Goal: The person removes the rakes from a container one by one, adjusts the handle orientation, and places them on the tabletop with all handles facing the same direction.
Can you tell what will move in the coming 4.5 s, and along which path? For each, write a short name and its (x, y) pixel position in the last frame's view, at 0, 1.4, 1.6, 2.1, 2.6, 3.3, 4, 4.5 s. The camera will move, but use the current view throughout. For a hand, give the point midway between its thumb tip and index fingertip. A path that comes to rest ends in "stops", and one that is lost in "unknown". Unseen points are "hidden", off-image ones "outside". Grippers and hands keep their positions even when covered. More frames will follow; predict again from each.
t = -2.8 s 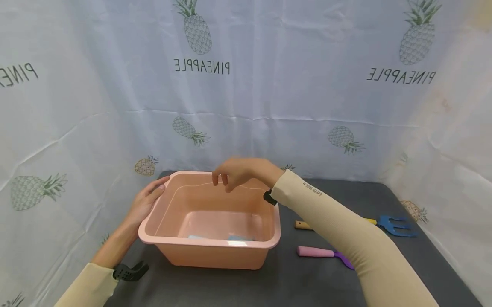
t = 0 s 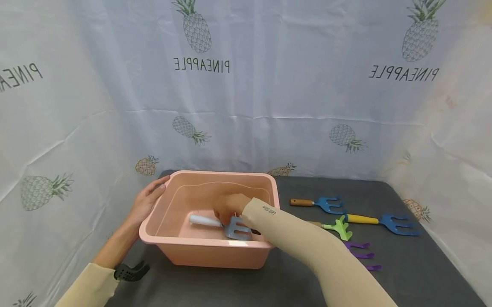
light blue hand rake with pale handle: (222, 225) (217, 212) (215, 209) (218, 202) (228, 190) (264, 190) (313, 199) (352, 212)
right hand: (225, 225) (221, 214) (223, 206) (223, 202) (236, 190) (273, 188) (320, 200) (358, 211)

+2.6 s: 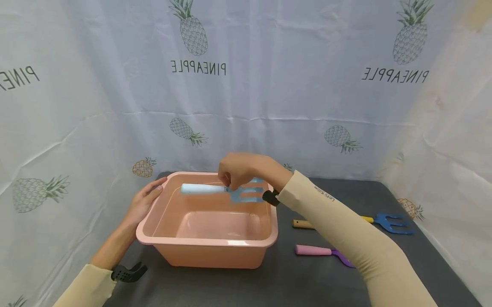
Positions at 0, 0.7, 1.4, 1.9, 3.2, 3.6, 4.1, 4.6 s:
light blue hand rake with pale handle: (224, 189) (260, 189) (307, 198) (345, 210) (394, 238) (388, 244) stops
right hand: (232, 189) (269, 188) (315, 199) (352, 210) (404, 238) (398, 244) (396, 246) unknown

